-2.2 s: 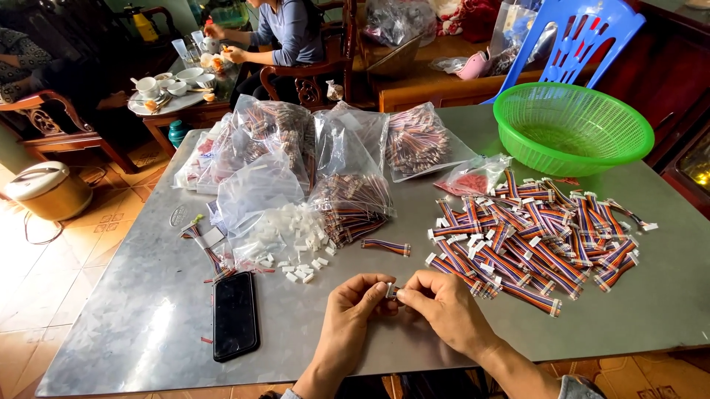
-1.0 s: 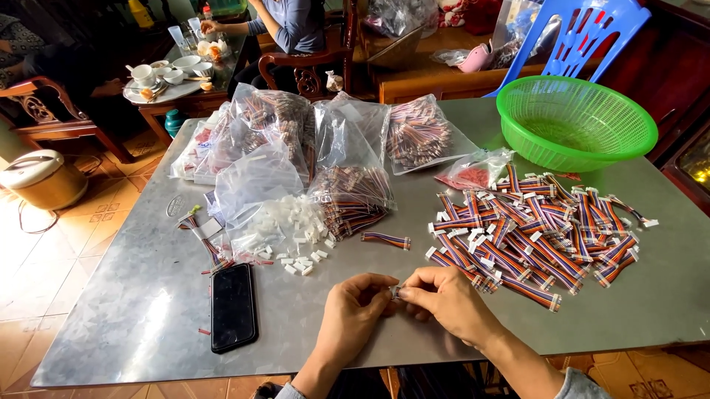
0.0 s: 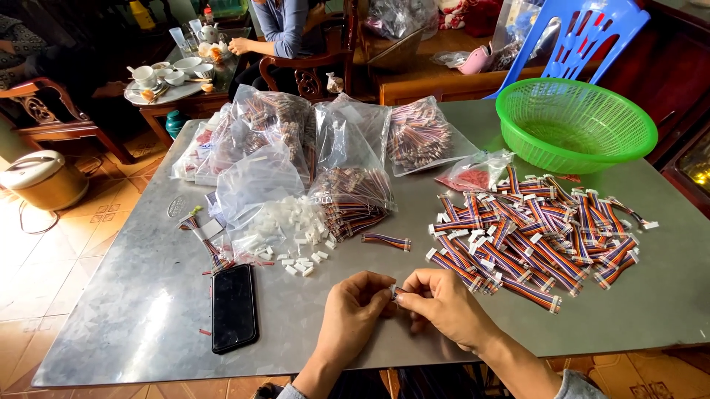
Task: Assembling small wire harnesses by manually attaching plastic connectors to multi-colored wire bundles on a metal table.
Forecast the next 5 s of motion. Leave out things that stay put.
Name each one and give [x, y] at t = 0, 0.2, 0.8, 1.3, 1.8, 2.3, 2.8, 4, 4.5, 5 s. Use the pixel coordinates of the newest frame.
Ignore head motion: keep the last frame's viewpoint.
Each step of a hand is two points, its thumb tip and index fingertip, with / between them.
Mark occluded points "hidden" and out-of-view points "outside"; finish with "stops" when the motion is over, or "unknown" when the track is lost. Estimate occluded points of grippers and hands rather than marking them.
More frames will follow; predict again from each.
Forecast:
multicolored wire harness with white connector: [402, 294] [401, 292] [397, 290] [395, 291] [391, 294] [389, 292] hidden [449, 243] stops
multicolored wire bundle: [386, 241] [386, 241] [386, 241] [386, 241] [386, 241] [386, 241] [385, 241] [400, 285] [409, 299] [404, 323]
left hand: [389, 292]/[394, 288] [388, 289]/[393, 286] [385, 277]/[389, 292] [389, 281]/[391, 299] [386, 279]/[383, 301] [382, 274]/[377, 298] [386, 277]/[384, 262] [402, 307]/[404, 313] [411, 321]/[409, 327] [395, 298]/[391, 304]
right hand: [395, 295]/[404, 306] [396, 294]/[404, 303] [393, 293]/[395, 292] [395, 287]/[396, 300] [388, 290]/[389, 303] [387, 286]/[394, 305] [402, 244]/[412, 227] [394, 298]/[394, 302] [401, 285]/[405, 293] [391, 303]/[395, 315]

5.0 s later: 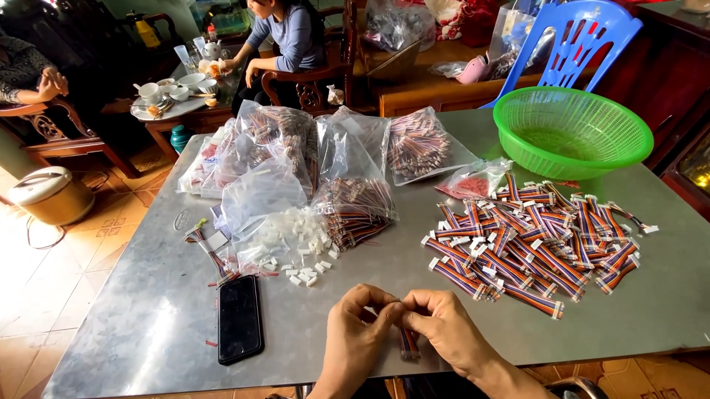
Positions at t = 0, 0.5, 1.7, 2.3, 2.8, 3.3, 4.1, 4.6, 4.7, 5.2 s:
multicolored wire bundle: [407, 332] [392, 309] [410, 291] [415, 293] [413, 294] [415, 295] [416, 299] stops
small white plastic connector: hidden hidden [390, 287] [393, 289] [393, 289] [396, 292] [403, 298] stops
left hand: [397, 307]/[394, 313] [389, 292]/[387, 308] [385, 284]/[391, 277] [389, 287]/[395, 281] [388, 286]/[394, 280] [391, 289]/[398, 283] [397, 304]/[402, 291] stops
right hand: [393, 313]/[399, 325] [392, 301]/[389, 317] [408, 293]/[402, 301] [407, 295]/[407, 306] [407, 295]/[404, 304] [408, 296]/[409, 308] [416, 302]/[422, 317] [407, 299]/[412, 312] [409, 301]/[419, 315] [406, 303]/[410, 313]

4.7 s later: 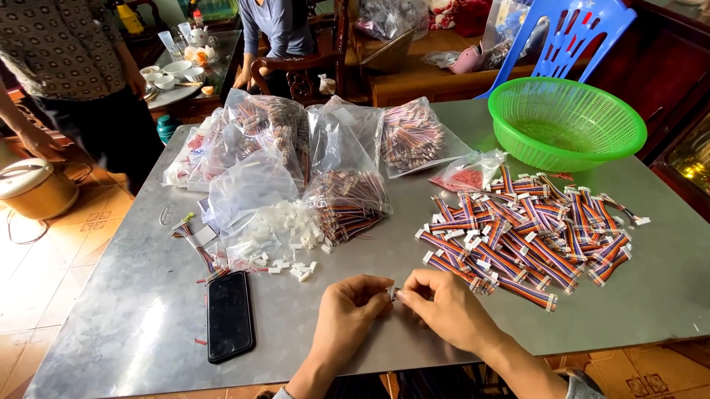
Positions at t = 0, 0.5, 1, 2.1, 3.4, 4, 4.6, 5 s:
multicolored wire bundle: [403, 294] [403, 293] [402, 291] [394, 301] [458, 261] [447, 240] stops
multicolored wire bundle: hidden hidden hidden hidden hidden [382, 277] [401, 289] [411, 301]
small white plastic connector: [392, 293] [390, 291] [388, 288] hidden [440, 253] [425, 245] stops
left hand: [385, 297]/[393, 287] [385, 295]/[392, 285] [382, 282]/[391, 282] [387, 284]/[381, 306] [350, 223]/[352, 231] [378, 297]/[364, 279] [397, 313]/[380, 278] [409, 325]/[399, 290]
right hand: [401, 294]/[411, 309] [398, 296]/[402, 306] [396, 292]/[400, 302] [388, 296]/[393, 310] [445, 267]/[460, 259] [426, 274]/[439, 263] [389, 313]/[396, 318] [402, 294]/[413, 306]

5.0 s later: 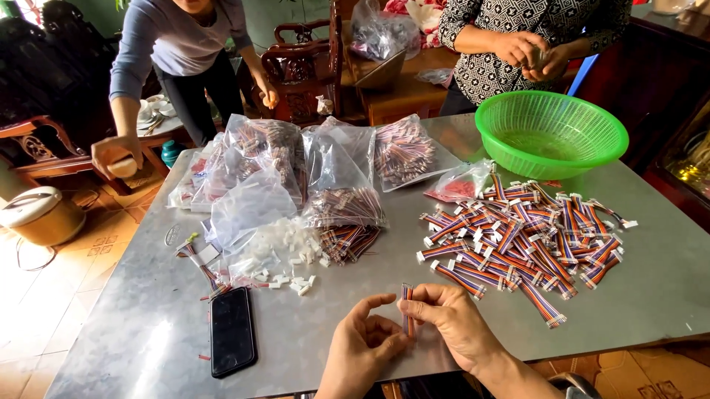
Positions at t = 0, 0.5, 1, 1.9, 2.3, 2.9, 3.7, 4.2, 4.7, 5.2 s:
multicolored wire bundle: [408, 311] [401, 342] [382, 314] [401, 296] [401, 295] [399, 299] [402, 302] stops
small white plastic connector: hidden hidden hidden hidden [375, 293] [381, 296] [387, 302] stops
left hand: [407, 336]/[396, 302] [393, 315]/[390, 320] [378, 303]/[377, 314] [356, 290]/[354, 283] [376, 296]/[376, 284] [375, 294]/[383, 287] [382, 297]/[393, 292] [385, 305]/[393, 297] stops
right hand: [399, 305]/[410, 317] [383, 323]/[396, 337] [381, 317]/[383, 324] [399, 297]/[406, 313] [401, 296]/[396, 306] [395, 301]/[395, 315] [398, 304]/[400, 320] [400, 308]/[407, 326] stops

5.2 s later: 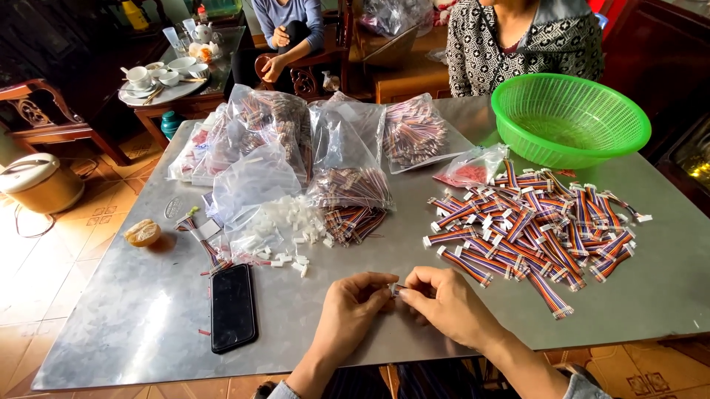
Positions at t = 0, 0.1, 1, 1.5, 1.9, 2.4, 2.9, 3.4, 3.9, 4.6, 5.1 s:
multicolored wire bundle: [406, 289] [413, 292] [405, 287] [399, 292] [397, 294] [394, 294] [463, 258] stops
multicolored wire bundle: hidden hidden hidden hidden hidden hidden hidden hidden [392, 275] [410, 292] [396, 314]
small white plastic connector: [394, 288] [393, 289] [392, 286] [393, 287] [410, 274] [428, 260] [445, 247] [442, 248] stops
left hand: [387, 291]/[397, 282] [387, 291]/[397, 282] [384, 285]/[394, 276] [388, 282]/[391, 295] [384, 277]/[381, 298] [383, 276]/[382, 295] [374, 256]/[362, 236] [336, 228]/[342, 217] [393, 295]/[374, 272] [408, 313]/[397, 269] [389, 287]/[389, 294]
right hand: [402, 293]/[407, 306] [402, 296]/[409, 308] [397, 287]/[401, 298] [396, 289]/[397, 301] [390, 290]/[395, 302] [389, 290]/[394, 305] [444, 264]/[455, 246] [421, 273]/[437, 257] [387, 293]/[383, 293] [401, 281]/[406, 289] [382, 294]/[392, 316]

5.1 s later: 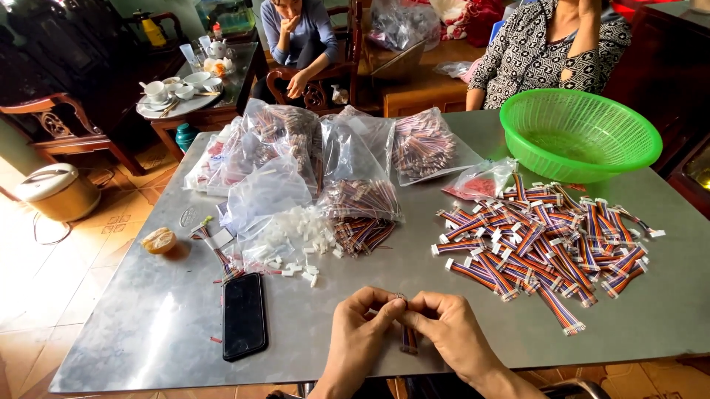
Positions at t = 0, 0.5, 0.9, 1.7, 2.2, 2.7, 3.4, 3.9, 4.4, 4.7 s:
multicolored wire bundle: [408, 328] [407, 333] [409, 334] [396, 308] [410, 301] [417, 295] [415, 297] [416, 301] [414, 302] [414, 307]
small white plastic connector: hidden hidden hidden hidden hidden [385, 291] [392, 292] [395, 296] [400, 299] [399, 305]
left hand: [401, 301]/[400, 307] [399, 310]/[394, 316] [403, 307]/[399, 312] [394, 296]/[391, 310] [315, 282]/[306, 285] [388, 300]/[387, 283] [386, 288]/[397, 284] [389, 290]/[401, 287] [392, 294]/[404, 289] [395, 306]/[404, 294]
right hand: [394, 308]/[404, 330] [395, 312]/[406, 333] [395, 313]/[408, 332] [395, 310]/[395, 317] [404, 301]/[409, 317] [413, 294]/[423, 311] [407, 300]/[410, 315] [409, 301]/[409, 313] [411, 302]/[420, 322] [413, 308]/[417, 322]

